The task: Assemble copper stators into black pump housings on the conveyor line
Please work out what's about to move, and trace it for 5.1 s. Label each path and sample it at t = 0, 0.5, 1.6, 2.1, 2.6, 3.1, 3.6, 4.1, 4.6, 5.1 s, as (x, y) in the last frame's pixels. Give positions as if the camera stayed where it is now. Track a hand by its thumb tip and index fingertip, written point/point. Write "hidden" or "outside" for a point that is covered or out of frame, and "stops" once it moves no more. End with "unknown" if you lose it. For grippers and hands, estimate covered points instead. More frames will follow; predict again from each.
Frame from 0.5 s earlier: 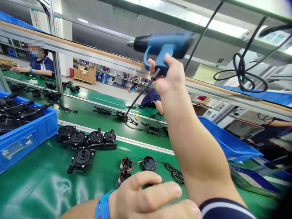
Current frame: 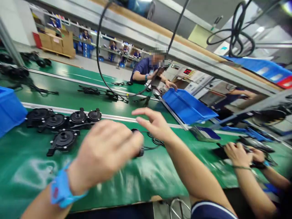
black pump housing with bracket: (64, 140) (61, 141) (84, 165) (126, 165) (129, 164) (126, 164) (121, 163) (124, 173) (125, 176) (127, 177)
copper-wound stator: (113, 150) (113, 150) (122, 157) (135, 167) (128, 165) (123, 162) (116, 159) (122, 173) (122, 174) (124, 176)
black ribbed cover with cable: hidden (141, 154) (141, 194) (142, 195) (137, 197) (133, 187) (129, 178) (149, 155) (135, 152) (130, 159)
left hand: (133, 149)/(138, 140) (75, 147)/(83, 144) (93, 167)/(78, 155) (136, 178)/(115, 149) (137, 175)/(117, 148) unknown
right hand: (137, 119)/(134, 114) (140, 164)/(137, 148) (123, 165)/(125, 160) (131, 184)/(135, 155) (126, 183)/(127, 156) (136, 212)/(132, 186) outside/(128, 170) (136, 160)/(145, 139) (130, 163)/(129, 141) (129, 171)/(124, 148)

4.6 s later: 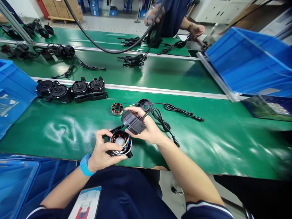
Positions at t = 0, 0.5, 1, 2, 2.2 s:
black pump housing with bracket: (120, 144) (121, 146) (116, 150) hidden hidden
black ribbed cover with cable: (133, 122) (126, 129) (123, 132) (113, 142) (119, 143)
left hand: (122, 152)/(118, 148) (118, 150)/(117, 146) (107, 151)/(110, 151) (109, 159)/(103, 123) (126, 156)/(126, 123)
right hand: (126, 133)/(126, 109) (124, 140)/(119, 117) (120, 144)/(118, 120) (117, 160)/(104, 130) (119, 162)/(108, 128)

